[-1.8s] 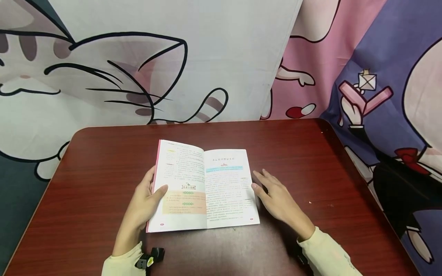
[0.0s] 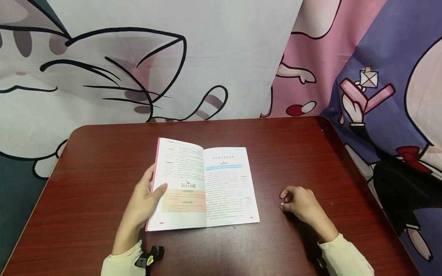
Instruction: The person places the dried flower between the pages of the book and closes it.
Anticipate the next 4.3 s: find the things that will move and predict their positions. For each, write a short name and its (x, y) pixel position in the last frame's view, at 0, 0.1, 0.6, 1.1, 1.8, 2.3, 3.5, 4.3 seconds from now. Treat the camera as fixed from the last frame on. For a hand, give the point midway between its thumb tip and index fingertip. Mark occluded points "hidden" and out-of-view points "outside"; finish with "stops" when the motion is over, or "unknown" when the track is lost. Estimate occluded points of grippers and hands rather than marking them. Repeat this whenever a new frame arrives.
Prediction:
small pale dried flower: (282, 204) (282, 203) (282, 202) (280, 198) (276, 191) (263, 187) (230, 183) (224, 185)
right hand: (282, 206) (282, 205) (281, 204) (280, 199) (276, 189) (263, 186) (229, 183) (224, 185)

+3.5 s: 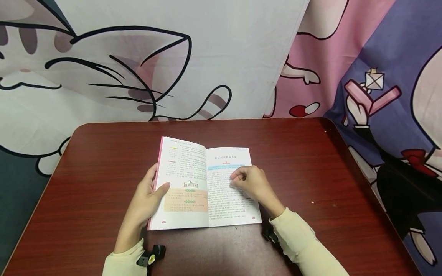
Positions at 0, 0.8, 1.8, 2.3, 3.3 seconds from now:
pink and white paperback book: (207, 186) (207, 186) (207, 185) (215, 184) (230, 185)
left hand: (163, 173) (163, 172) (166, 170) (191, 166) (246, 176)
right hand: (231, 183) (226, 185) (229, 180) (261, 171) (272, 176)

